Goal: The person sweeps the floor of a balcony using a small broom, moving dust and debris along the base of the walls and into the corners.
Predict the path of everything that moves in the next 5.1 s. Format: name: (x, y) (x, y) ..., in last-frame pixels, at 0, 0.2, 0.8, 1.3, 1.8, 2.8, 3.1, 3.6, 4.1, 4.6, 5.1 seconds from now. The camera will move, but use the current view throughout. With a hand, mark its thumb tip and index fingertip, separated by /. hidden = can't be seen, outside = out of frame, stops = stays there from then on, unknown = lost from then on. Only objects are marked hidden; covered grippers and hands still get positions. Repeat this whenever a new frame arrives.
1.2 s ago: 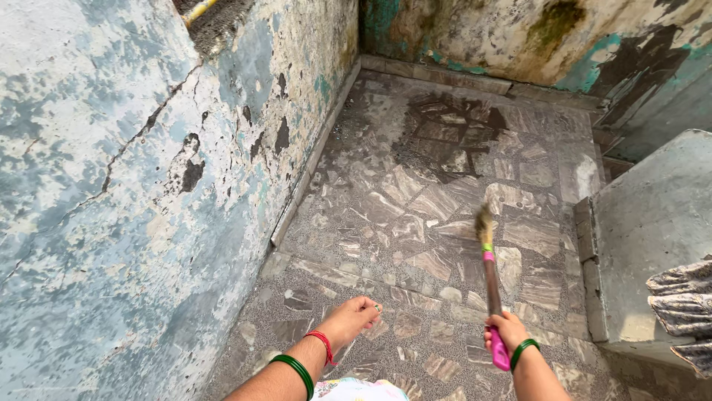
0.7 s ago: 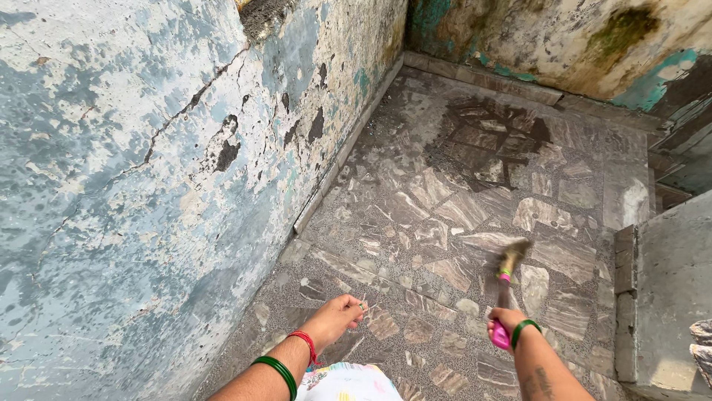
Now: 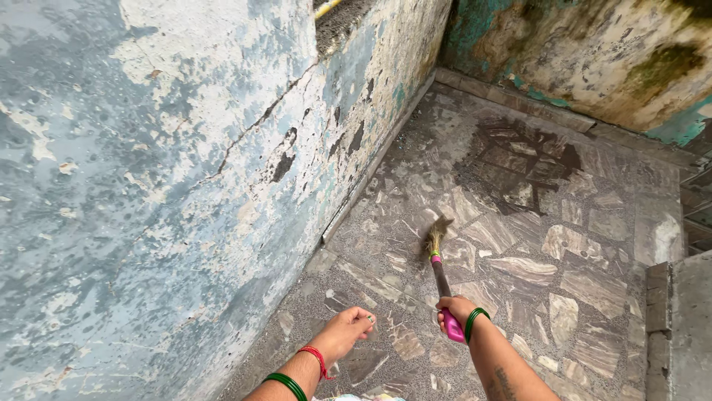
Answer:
small broom with pink handle: (442, 281) (419, 267) (355, 270) (356, 267) (438, 256) (415, 249) (403, 249) (389, 256) (385, 238) (379, 252) (394, 237)
left hand: (374, 319)/(374, 323) (341, 310)/(344, 314) (307, 286)/(312, 287) (306, 283)/(311, 284) (344, 279)/(348, 280) (339, 288)/(343, 291) (324, 286)/(330, 287) (315, 289)/(321, 291) (306, 280)/(312, 284) (298, 280)/(304, 284) (295, 280)/(299, 286)
right hand: (436, 304)/(440, 306) (424, 294)/(426, 300) (341, 279)/(342, 283) (352, 279)/(356, 284) (500, 297)/(481, 270) (439, 283)/(438, 274) (425, 290)/(426, 270) (403, 290)/(408, 277) (396, 264)/(405, 259) (366, 251)/(366, 256) (388, 257)/(386, 263)

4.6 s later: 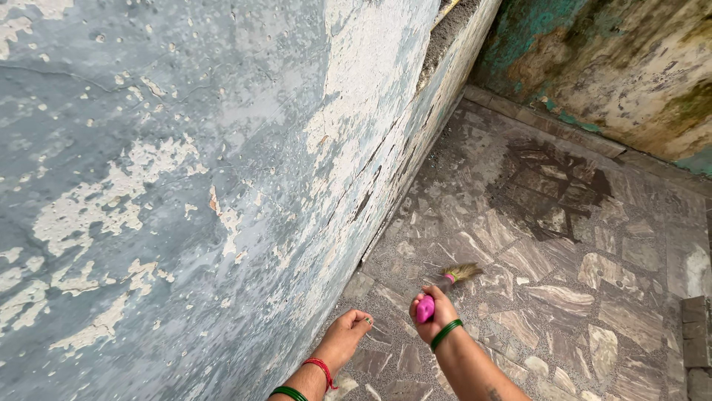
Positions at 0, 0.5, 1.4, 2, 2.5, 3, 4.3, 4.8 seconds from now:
small broom with pink handle: (438, 288) (452, 272) (461, 265) (462, 242) (421, 260) (437, 251) (446, 225) (443, 247)
left hand: (368, 322)/(370, 325) (365, 323)/(366, 327) (407, 294)/(406, 294) (400, 290)/(397, 290) (400, 287)/(398, 287) (379, 299)/(378, 301) (388, 290)/(388, 291) (409, 305)/(400, 264)
right hand: (425, 287)/(425, 292) (447, 293)/(444, 299) (446, 278)/(449, 283) (456, 257)/(460, 260) (415, 278)/(419, 283) (435, 273)/(438, 276) (433, 260)/(435, 262) (432, 255)/(428, 260)

